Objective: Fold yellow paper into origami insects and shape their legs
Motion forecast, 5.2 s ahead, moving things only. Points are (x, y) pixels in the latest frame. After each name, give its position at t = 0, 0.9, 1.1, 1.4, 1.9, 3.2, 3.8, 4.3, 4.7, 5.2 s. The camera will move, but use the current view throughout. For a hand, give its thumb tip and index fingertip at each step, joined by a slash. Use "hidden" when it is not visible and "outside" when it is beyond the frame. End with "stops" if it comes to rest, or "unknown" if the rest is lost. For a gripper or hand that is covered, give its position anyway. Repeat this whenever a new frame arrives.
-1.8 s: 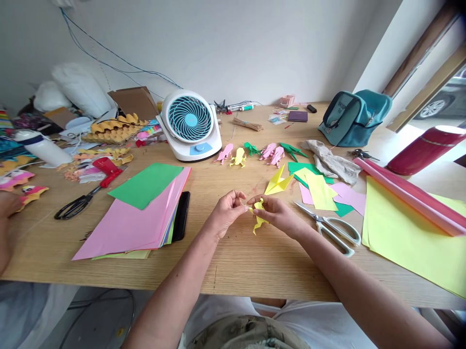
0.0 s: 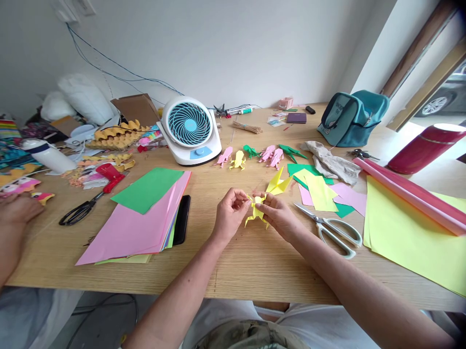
yellow origami insect: (257, 208) (260, 208) (261, 208) (262, 208) (261, 207) (262, 204) stops
left hand: (252, 201)/(246, 200) (250, 203)/(251, 204) (251, 204)/(254, 205) (252, 205)/(254, 208) stops
right hand: (255, 205)/(254, 198) (251, 207)/(255, 199) (252, 205)/(256, 203) (253, 206)/(258, 208) (255, 208)/(258, 204) (255, 206)/(259, 204) (255, 204)/(258, 202) (256, 205)/(258, 200) (257, 204)/(260, 200) (257, 203)/(263, 198)

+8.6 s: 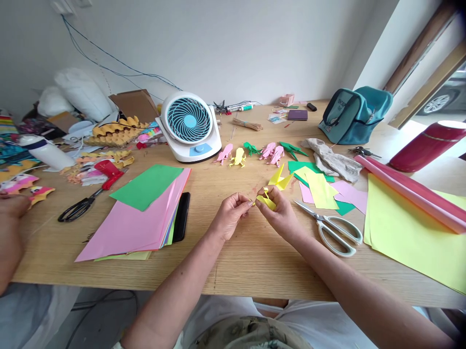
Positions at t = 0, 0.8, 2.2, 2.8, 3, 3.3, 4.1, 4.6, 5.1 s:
yellow origami insect: (266, 202) (265, 200) (259, 206) (254, 203) (254, 204) (253, 205) (254, 204) (256, 206) (252, 205)
left hand: (257, 202)/(248, 205) (254, 199)/(251, 195) (257, 197)/(253, 201) (254, 194)/(249, 199) (253, 194)/(249, 199) (254, 195)/(249, 199) (253, 195)/(248, 199) (257, 196)/(253, 198) (265, 206)/(257, 201)
right hand: (256, 201)/(260, 196) (258, 200)/(260, 193) (255, 202)/(258, 196) (259, 196)/(262, 196) (261, 194)/(262, 194) (264, 192)/(264, 195) (266, 189)/(262, 189) (263, 194)/(260, 195) (260, 196)/(259, 200)

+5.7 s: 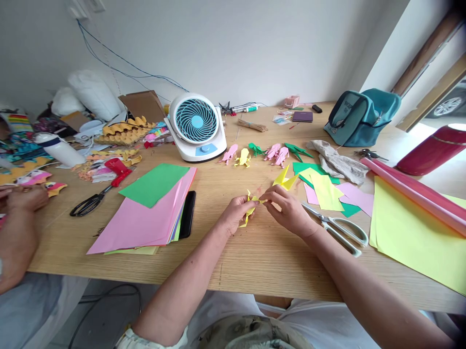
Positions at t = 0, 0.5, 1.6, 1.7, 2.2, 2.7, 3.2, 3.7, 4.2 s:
left hand: (263, 201)/(257, 206) (263, 202)/(259, 205) (265, 201)/(259, 202) (265, 201)/(258, 202) (263, 200)/(259, 202) (263, 199)/(258, 203) (264, 200)/(259, 204) (265, 201)/(258, 205) (263, 200)/(259, 194)
right hand: (267, 202)/(259, 201) (266, 203)/(260, 202) (267, 201)/(260, 202) (267, 201)/(259, 202) (263, 200)/(259, 198) (263, 197)/(262, 199) (265, 195)/(264, 201) stops

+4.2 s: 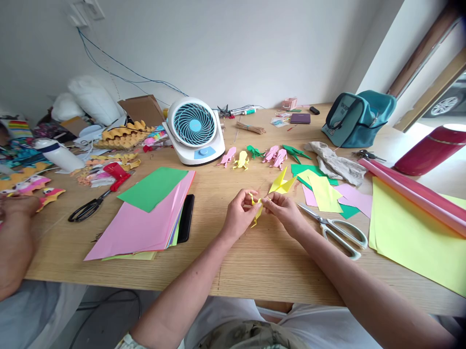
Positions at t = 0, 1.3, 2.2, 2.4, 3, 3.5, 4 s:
yellow origami insect: (256, 207) (258, 212) (260, 210) (260, 210) (261, 203) (259, 198) (259, 197)
left hand: (261, 203)/(257, 197) (257, 198)/(254, 203) (254, 199)/(253, 199) (255, 198)/(253, 201) (264, 210)/(259, 213) (261, 205)/(256, 208) (260, 202)/(256, 206)

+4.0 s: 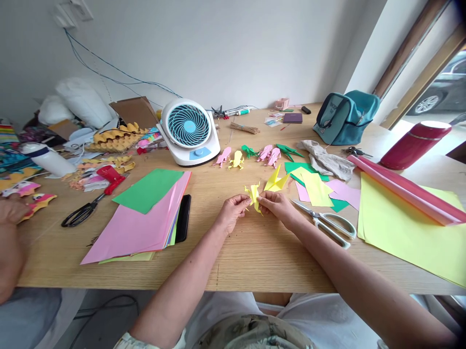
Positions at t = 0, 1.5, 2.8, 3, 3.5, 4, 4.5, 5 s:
yellow origami insect: (254, 195) (252, 194) (246, 196) (246, 196) (251, 194) (246, 192) (246, 185) (241, 179)
partly folded yellow origami base: (275, 181) (275, 181) (272, 184) (274, 183) (273, 183) (278, 176) (273, 178) (254, 189)
left hand: (255, 199)/(252, 203) (252, 201)/(250, 206) (237, 198)/(239, 198) (245, 205)/(246, 197) (255, 202)/(254, 202) (239, 196)/(236, 192) (248, 191)/(244, 186) (253, 189)/(257, 191)
right hand: (255, 198)/(260, 206) (255, 200)/(257, 195) (282, 181)/(279, 179) (293, 176)/(293, 171) (283, 181)/(282, 184) (293, 174)/(295, 178) (287, 177)/(288, 181) (267, 193)/(261, 193)

